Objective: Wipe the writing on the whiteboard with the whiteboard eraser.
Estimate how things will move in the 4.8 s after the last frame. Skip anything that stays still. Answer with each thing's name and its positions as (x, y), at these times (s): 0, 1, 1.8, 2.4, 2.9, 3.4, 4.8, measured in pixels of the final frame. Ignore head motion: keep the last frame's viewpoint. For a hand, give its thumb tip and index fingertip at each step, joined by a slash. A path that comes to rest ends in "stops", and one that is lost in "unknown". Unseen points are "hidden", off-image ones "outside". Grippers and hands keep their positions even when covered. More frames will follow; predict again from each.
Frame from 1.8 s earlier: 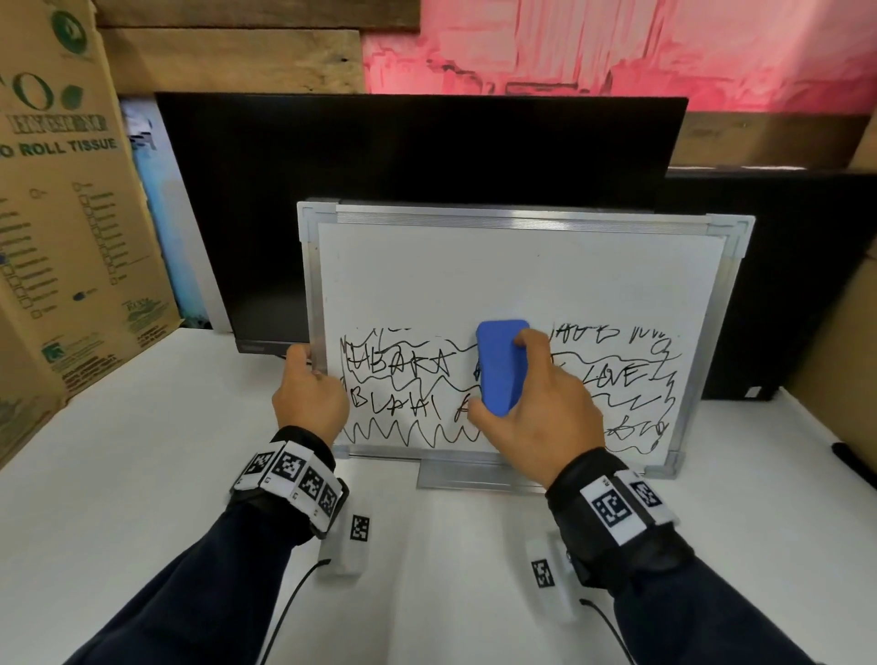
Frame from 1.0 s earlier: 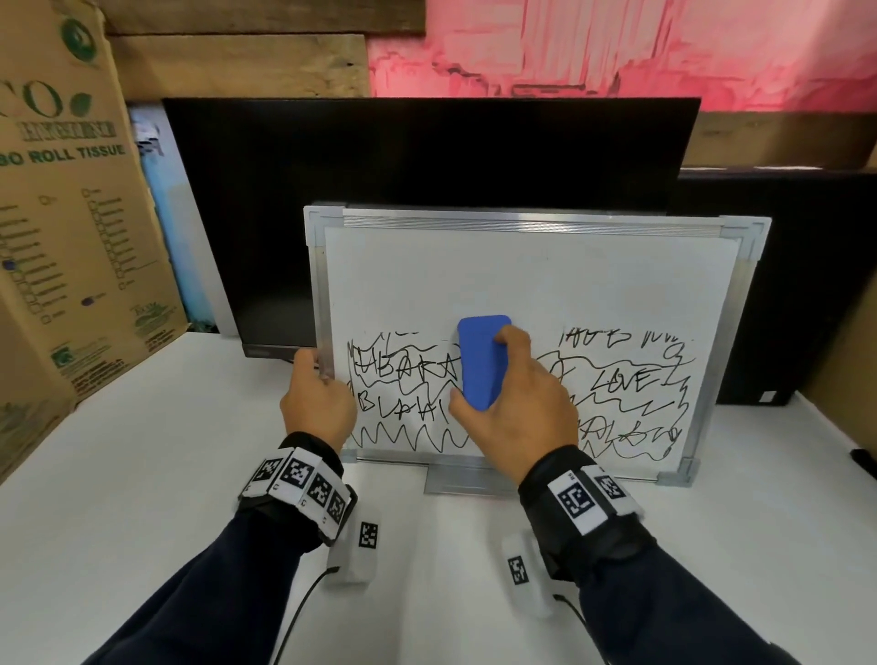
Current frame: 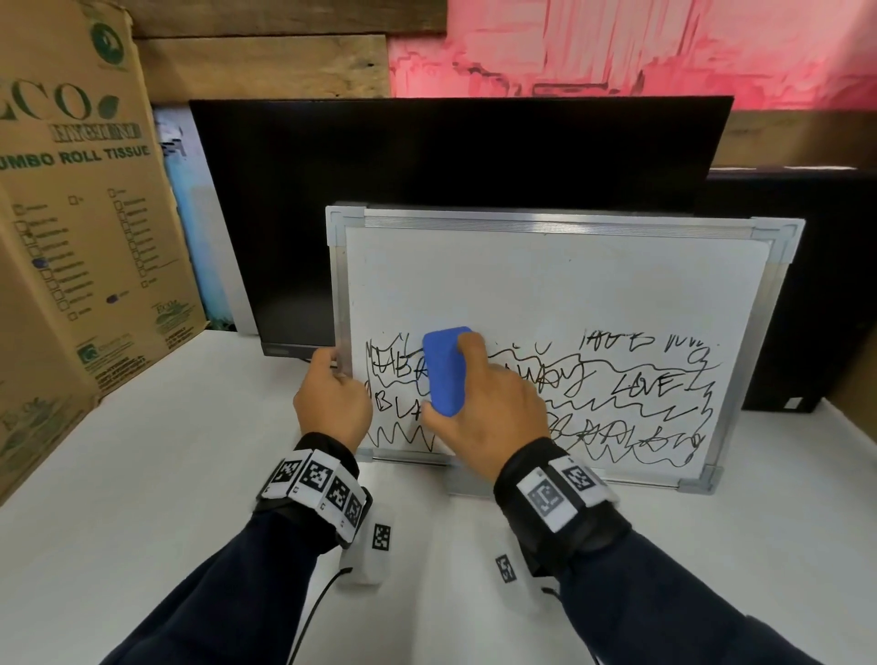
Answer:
blue whiteboard eraser: (447, 372) (568, 362) (611, 375) (652, 379) (681, 372) (698, 367) (703, 377)
left hand: (338, 378)/(343, 351) (521, 260)/(555, 208) (525, 261)/(560, 216) (563, 244)/(563, 224) stops
right hand: (428, 399)/(465, 347) (543, 391)/(586, 345) (587, 401)/(627, 355) (627, 406)/(665, 359) (652, 397)/(698, 352) (670, 392)/(718, 353) (672, 396)/(717, 361)

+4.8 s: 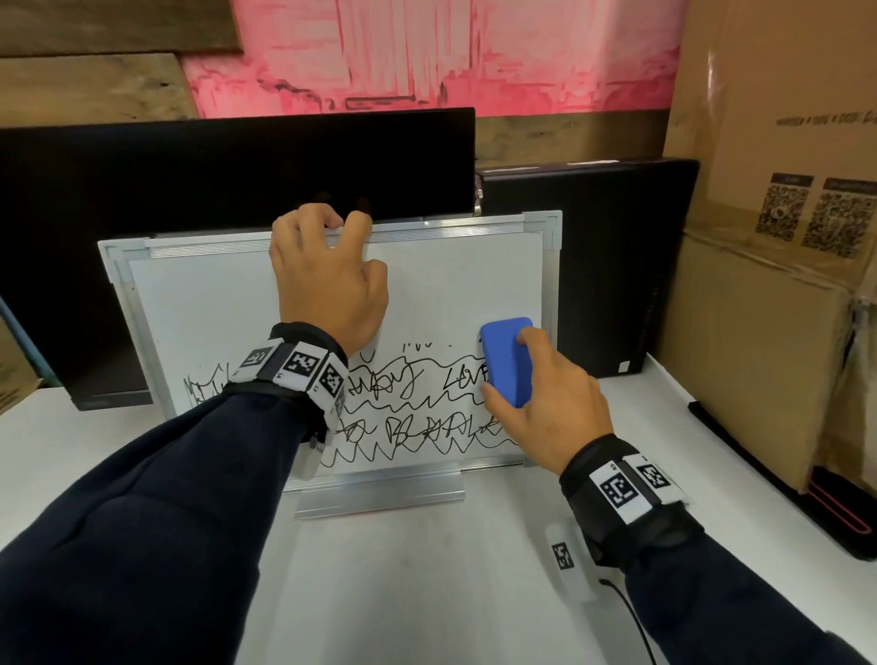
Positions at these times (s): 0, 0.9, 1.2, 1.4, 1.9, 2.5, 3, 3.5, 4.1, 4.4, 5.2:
blue whiteboard eraser: (508, 362) (519, 373) (486, 379) (461, 385) (431, 371) (403, 382) (360, 406) (333, 400) (284, 400) (259, 400) (199, 408)
left hand: (361, 261)/(359, 230) (362, 264)/(359, 231) (359, 264)/(358, 231) (356, 265)/(359, 230) (348, 269)/(355, 224) (310, 263)/(322, 219) (219, 266)/(241, 234) (209, 261)/(241, 230) (193, 256)/(244, 225) (193, 255)/(242, 222) (187, 253)/(238, 221)
right hand: (485, 384)/(520, 345) (496, 393)/(533, 356) (461, 400)/(497, 360) (437, 407)/(471, 363) (406, 394)/(443, 351) (378, 406)/(415, 362) (336, 427)/(372, 381) (307, 419)/(346, 374) (257, 422)/(297, 373) (229, 426)/(272, 373) (178, 435)/(212, 382)

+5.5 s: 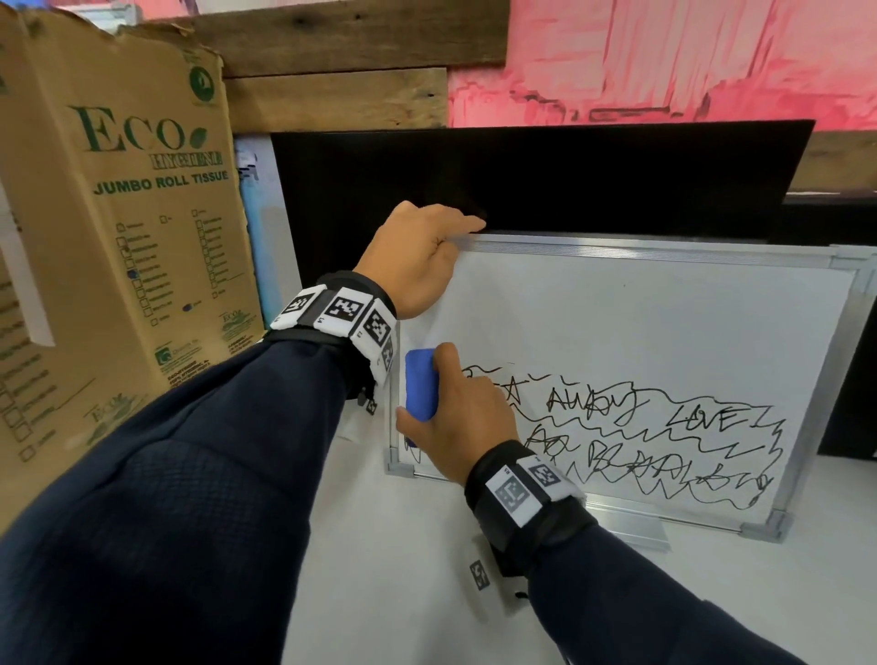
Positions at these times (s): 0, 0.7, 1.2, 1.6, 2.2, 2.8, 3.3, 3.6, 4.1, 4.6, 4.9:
blue whiteboard eraser: (422, 387) (431, 379) (427, 380) (463, 388) (498, 347) (445, 368) (413, 388) (419, 390) (420, 400) (426, 389) (439, 390)
left hand: (437, 243)/(474, 222) (427, 243)/(468, 222) (425, 245)/(467, 223) (428, 249)/(468, 227) (459, 294)/(466, 255) (469, 361)/(432, 337) (435, 383)/(399, 344) (438, 387)/(405, 350) (441, 392)/(411, 360) (446, 384)/(417, 356) (462, 388)/(432, 355)
right hand: (405, 407)/(439, 367) (414, 399)/(447, 358) (409, 403)/(443, 358) (437, 408)/(476, 364) (462, 375)/(522, 334) (487, 404)/(500, 315) (614, 277)/(617, 236) (618, 287)/(618, 238) (631, 283)/(619, 239) (654, 284)/(630, 235) (660, 286)/(628, 239)

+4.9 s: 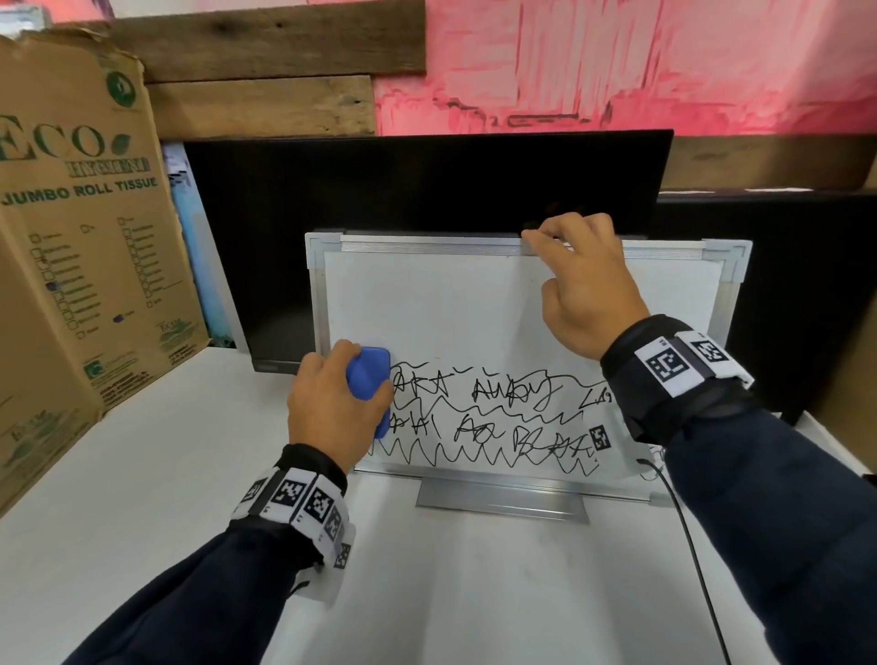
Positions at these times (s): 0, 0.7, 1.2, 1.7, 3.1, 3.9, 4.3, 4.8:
blue whiteboard eraser: (369, 387) (401, 392) (429, 403) (437, 395) (508, 422) (530, 404) (544, 430) (556, 400)
left hand: (390, 383)/(361, 354) (421, 385)/(393, 358) (447, 393)/(423, 367) (455, 389)/(431, 364) (528, 411)/(498, 388) (552, 396)/(521, 369) (567, 423)/(536, 395) (577, 398)/(549, 371)
right hand: (559, 280)/(531, 238) (554, 285)/(531, 239) (550, 286)/(531, 239) (547, 288)/(530, 240) (544, 292)/(530, 240) (699, 331)/(747, 277) (706, 362)/(727, 313) (709, 366)/(700, 330)

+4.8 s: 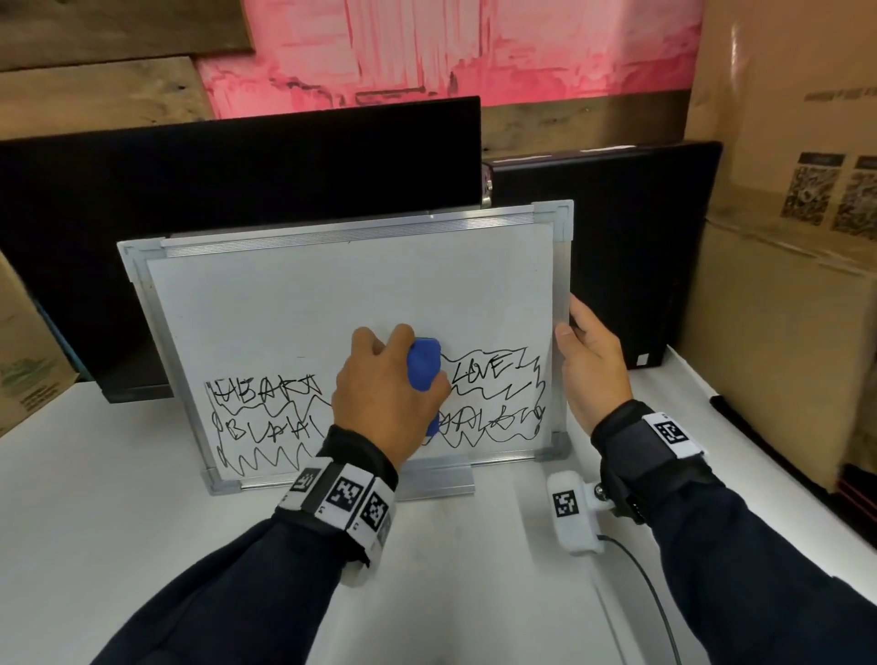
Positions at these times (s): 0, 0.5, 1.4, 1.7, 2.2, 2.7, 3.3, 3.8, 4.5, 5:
blue whiteboard eraser: (423, 381) (461, 401) (503, 381) (519, 381) (540, 395) (514, 383) (474, 333) (536, 383) (529, 400) (510, 388)
left hand: (442, 376)/(414, 354) (478, 388)/(449, 363) (518, 367)/(490, 343) (536, 367)/(504, 343) (554, 378)/(526, 350) (533, 369)/(501, 340) (470, 294)/(449, 292) (385, 259)/(392, 210) (387, 268)/(391, 216) (375, 268)/(389, 218)
right hand: (562, 325)/(552, 291) (561, 322)/(555, 290) (560, 323)/(556, 292) (561, 324)/(556, 292) (564, 326)/(556, 292) (564, 325)/(551, 298) (458, 392)/(486, 326) (510, 412)/(542, 359) (509, 416)/(541, 369) (489, 406)/(522, 366)

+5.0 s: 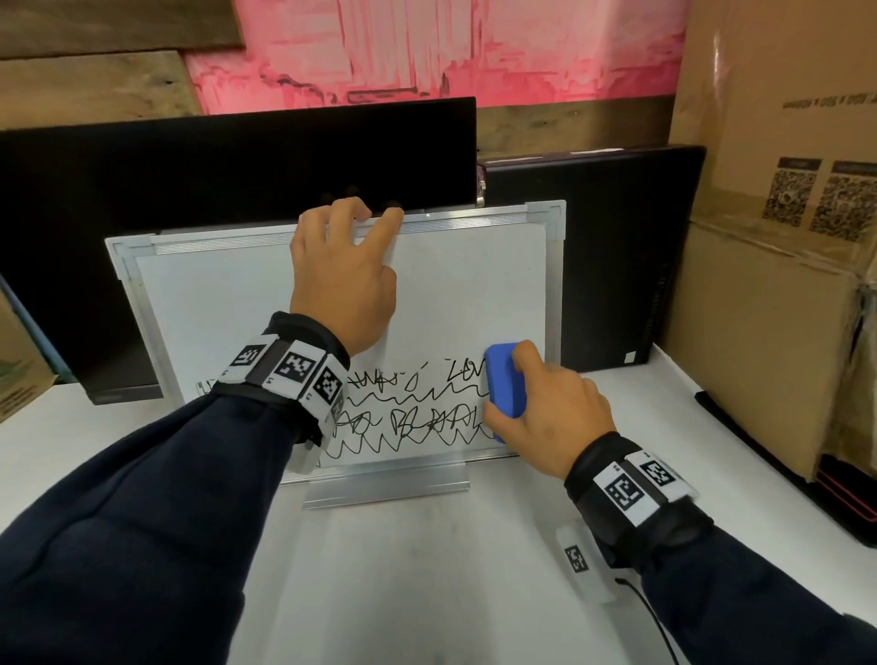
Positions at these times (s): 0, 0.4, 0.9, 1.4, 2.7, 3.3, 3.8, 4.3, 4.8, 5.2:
blue whiteboard eraser: (506, 385) (485, 411) (467, 394) (448, 404) (414, 418) (393, 416) (358, 404) (348, 415) (349, 407) (325, 426)
left hand: (372, 266)/(386, 216) (370, 266)/(387, 215) (369, 263)/(388, 215) (366, 265)/(387, 215) (160, 394)/(193, 395) (174, 393)/(205, 388) (170, 388)/(203, 394) (170, 392)/(207, 392) (167, 389)/(206, 386) (165, 390)/(204, 383)
right hand: (484, 402)/(517, 364) (468, 426)/(494, 383) (447, 411)/(475, 368) (432, 419)/(459, 377) (394, 432)/(426, 396) (372, 426)/(411, 386) (337, 417)/(376, 383) (327, 427)/(365, 394) (328, 421)/(366, 380) (305, 437)/(342, 394)

